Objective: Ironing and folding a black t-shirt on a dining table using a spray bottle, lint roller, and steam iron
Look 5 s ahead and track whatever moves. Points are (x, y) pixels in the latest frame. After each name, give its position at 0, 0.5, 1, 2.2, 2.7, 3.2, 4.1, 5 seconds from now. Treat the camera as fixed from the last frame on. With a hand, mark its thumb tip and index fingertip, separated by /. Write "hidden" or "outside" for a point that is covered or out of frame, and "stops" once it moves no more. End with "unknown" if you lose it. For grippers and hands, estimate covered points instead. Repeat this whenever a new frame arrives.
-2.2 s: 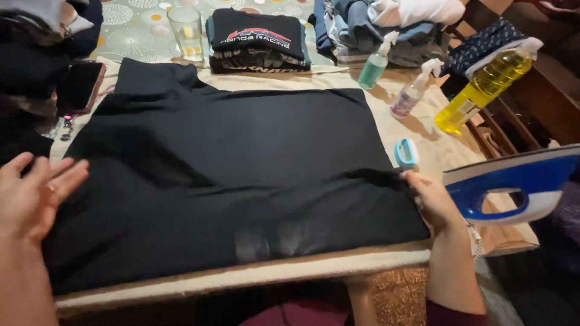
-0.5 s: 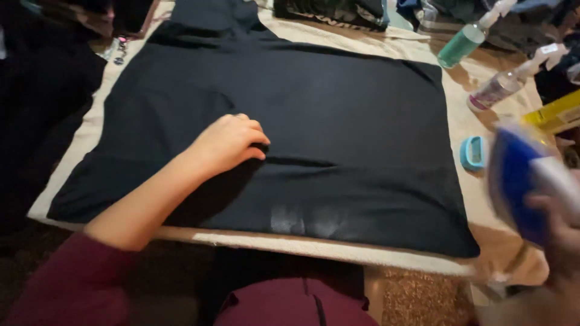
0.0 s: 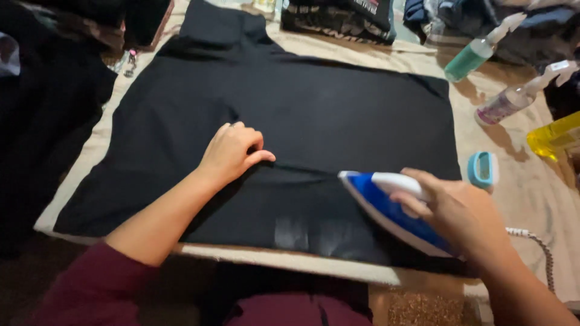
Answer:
black Harley-Davidson t-shirt: (272, 149) (285, 147) (285, 147) (285, 147) (285, 147) (311, 143) (288, 125) (293, 134)
blue and white steam iron: (401, 213) (325, 228) (269, 219) outside hidden hidden hidden hidden
left hand: (274, 160)/(256, 154) (271, 150)/(253, 147) (93, 195)/(56, 202) unknown
right hand: (393, 204)/(403, 179) (328, 226)/(323, 193) (266, 216)/(265, 174) outside unknown

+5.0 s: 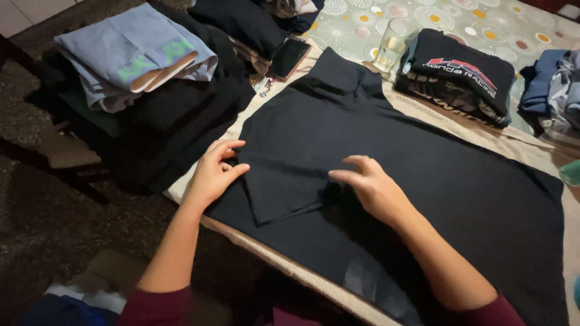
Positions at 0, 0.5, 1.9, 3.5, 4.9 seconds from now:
black Harley-Davidson t-shirt: (385, 190) (379, 204) (379, 204) (375, 242) (368, 243)
left hand: (247, 166)/(243, 144) (226, 179)/(221, 164) (232, 165)/(214, 164) (250, 150)/(249, 142) (308, 53)/(281, 49)
right hand: (352, 183)/(337, 179) (417, 242)/(406, 228) (555, 319)/outside unknown

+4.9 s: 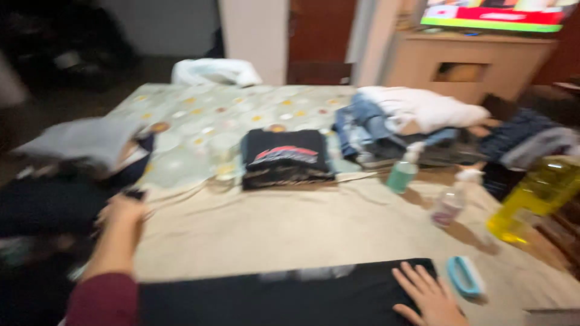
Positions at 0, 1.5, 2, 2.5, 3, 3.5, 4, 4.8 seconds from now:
smartphone with charm: (132, 197) (330, 268) (327, 273) (327, 273) (309, 290) (305, 297) (308, 293) (309, 292)
left hand: (151, 192)/(123, 200) (309, 262)/(308, 234) (313, 265)/(305, 241) (307, 259)/(304, 240) (285, 240)/(288, 235) (283, 238)/(281, 244) (286, 247)/(289, 238) (280, 252)/(292, 238)
right hand: (397, 304)/(396, 266) (337, 266)/(311, 270) (331, 272)/(309, 272) (315, 289)/(319, 278) (325, 317)/(302, 284) (323, 322)/(298, 288) (327, 317)/(301, 279) (326, 319)/(301, 281)

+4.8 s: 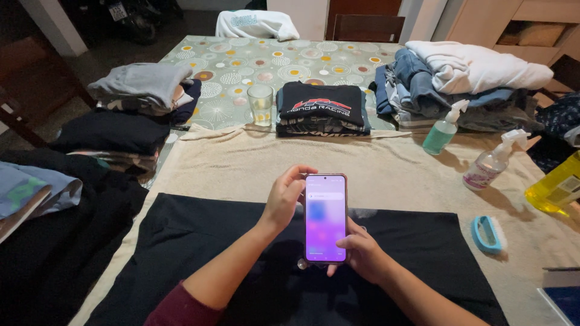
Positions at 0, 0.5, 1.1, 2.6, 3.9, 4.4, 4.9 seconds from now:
black Harley-Davidson t-shirt: (304, 281) (304, 281) (304, 281) (238, 279) (238, 275) stops
smartphone with charm: (326, 218) (326, 218) (246, 118) (182, 155) stops
left hand: (304, 187)/(316, 176) (315, 179)/(311, 171) (250, 151)/(240, 111) (284, 250)/(297, 241) (285, 215)/(274, 204) (293, 213)/(290, 211) (308, 244)/(313, 221)
right hand: (339, 246)/(321, 216) (339, 244)/(323, 215) (345, 233)/(338, 194) outside/(286, 285) (349, 308)/(345, 266) (338, 297)/(344, 225) outside/(322, 265)

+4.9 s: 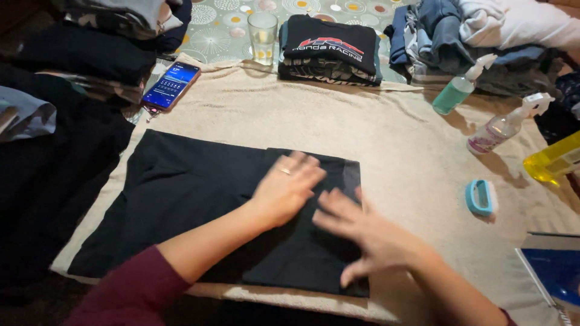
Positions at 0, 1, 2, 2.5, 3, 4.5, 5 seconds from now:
black Harley-Davidson t-shirt: (231, 213) (231, 213) (238, 213) (189, 209) (188, 211) (182, 195) outside
left hand: (305, 190)/(312, 167) (330, 181)/(344, 164) (372, 235)/(370, 198) (145, 184)/(154, 155) (137, 208)/(139, 179) (218, 152)/(209, 149) outside
right hand: (341, 286)/(320, 211) outside/(272, 289) (423, 239)/(376, 230) unknown

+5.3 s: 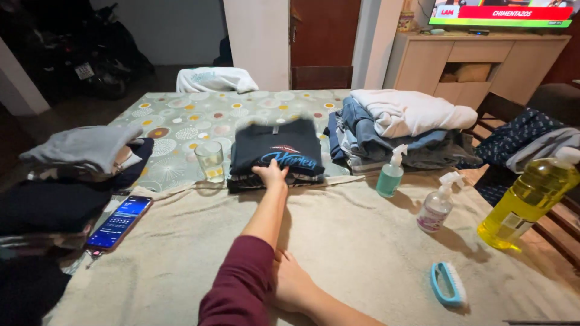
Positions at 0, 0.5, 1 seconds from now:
left hand: (273, 153)/(262, 156) (243, 162)/(235, 162) (261, 202)/(258, 193)
right hand: (257, 288)/(259, 276) (248, 293)/(246, 264) (264, 260)/(259, 256)

